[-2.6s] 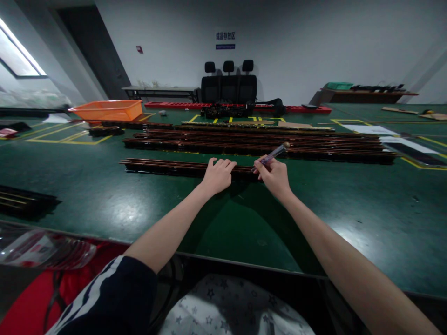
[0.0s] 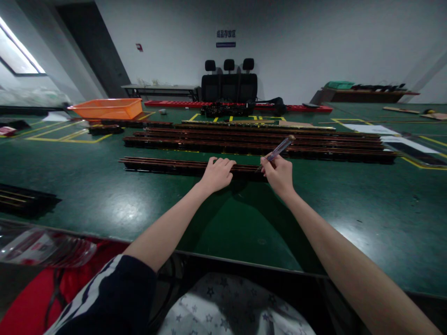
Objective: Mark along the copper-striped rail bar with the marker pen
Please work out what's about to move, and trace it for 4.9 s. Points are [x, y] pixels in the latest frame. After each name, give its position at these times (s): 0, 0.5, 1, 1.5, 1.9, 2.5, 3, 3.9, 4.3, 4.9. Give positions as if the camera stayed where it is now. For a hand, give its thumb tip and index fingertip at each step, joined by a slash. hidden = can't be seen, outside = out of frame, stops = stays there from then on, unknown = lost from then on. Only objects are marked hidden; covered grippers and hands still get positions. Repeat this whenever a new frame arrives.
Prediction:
left hand: [230, 171]/[235, 164] [230, 170]/[235, 164] [230, 170]/[235, 163] [230, 170]/[235, 163] [230, 171]/[235, 164] [237, 174]/[232, 166] [239, 173]/[231, 166] [239, 174]/[231, 166] [236, 173]/[232, 165] [232, 171]/[235, 165]

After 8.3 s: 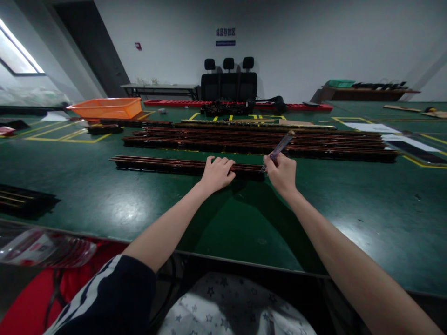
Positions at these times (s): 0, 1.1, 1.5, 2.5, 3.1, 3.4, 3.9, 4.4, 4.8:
copper-striped black rail bar: [190, 167] [190, 167] [190, 166] [199, 169] [211, 168] [215, 168] [227, 170] [229, 171] [238, 171]
purple marker pen: [279, 148] [285, 147] [286, 145] [251, 177] [260, 172] [252, 176] [262, 173] [252, 174] [259, 171]
right hand: [266, 156]/[265, 165] [270, 155]/[269, 161] [275, 154]/[274, 161] [244, 170]/[239, 167] [259, 169]/[255, 166] [246, 171]/[249, 170] [257, 171]/[259, 168] [246, 171]/[251, 169] [256, 174]/[258, 166]

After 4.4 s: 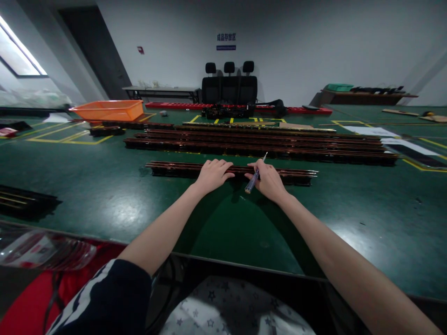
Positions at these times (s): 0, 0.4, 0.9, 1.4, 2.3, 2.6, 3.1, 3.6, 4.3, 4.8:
copper-striped black rail bar: [231, 173] [240, 174] [251, 175] [255, 175] [268, 175] stops
purple marker pen: [254, 177] [261, 174] [265, 172] [257, 178] [257, 180] stops
right hand: [248, 174]/[253, 172] [258, 176]/[259, 169] [268, 176]/[265, 168] [260, 179]/[255, 172] [262, 177]/[255, 173] [260, 179]/[252, 175] stops

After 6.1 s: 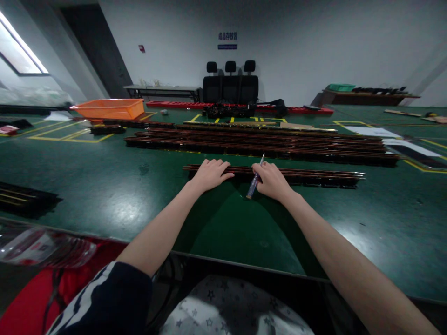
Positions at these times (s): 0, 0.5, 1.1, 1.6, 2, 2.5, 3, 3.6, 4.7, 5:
copper-striped black rail bar: [269, 175] [269, 175] [269, 175] [269, 175] [270, 176] [278, 179] [278, 179] [289, 180] [301, 181] [304, 182]
purple marker pen: [254, 181] [254, 180] [255, 181] [256, 179] [256, 177] [253, 180] [254, 179] [263, 180] stops
right hand: [259, 179]/[254, 177] [259, 179]/[254, 177] [259, 179]/[253, 177] [259, 179]/[253, 174] [251, 171]/[253, 172] [246, 175]/[249, 173] [248, 175]/[249, 173] [258, 177]/[258, 175] stops

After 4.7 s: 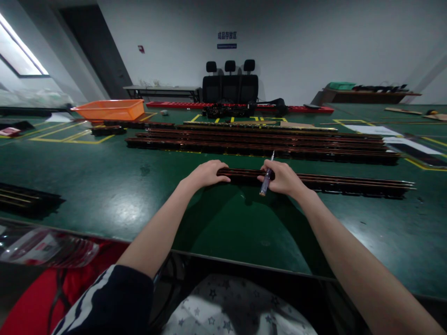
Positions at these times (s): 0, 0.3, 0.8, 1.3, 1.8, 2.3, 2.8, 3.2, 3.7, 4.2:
copper-striped black rail bar: [302, 181] [305, 181] [312, 183] stops
purple marker pen: [267, 179] [266, 178] [266, 179] [271, 177] [294, 161] [262, 168] [264, 166] [259, 158] [257, 161] [258, 162]
left hand: [230, 179]/[228, 170] [233, 180]/[231, 171] [237, 182]/[236, 173] stops
right hand: [259, 178]/[264, 175] [258, 180]/[262, 174] [261, 180]/[262, 175] [259, 180]/[267, 176] [278, 150]/[263, 157] [242, 167]/[246, 168] [244, 163]/[248, 169] [239, 159]/[248, 164] [238, 164]/[243, 168] [239, 166]/[242, 170]

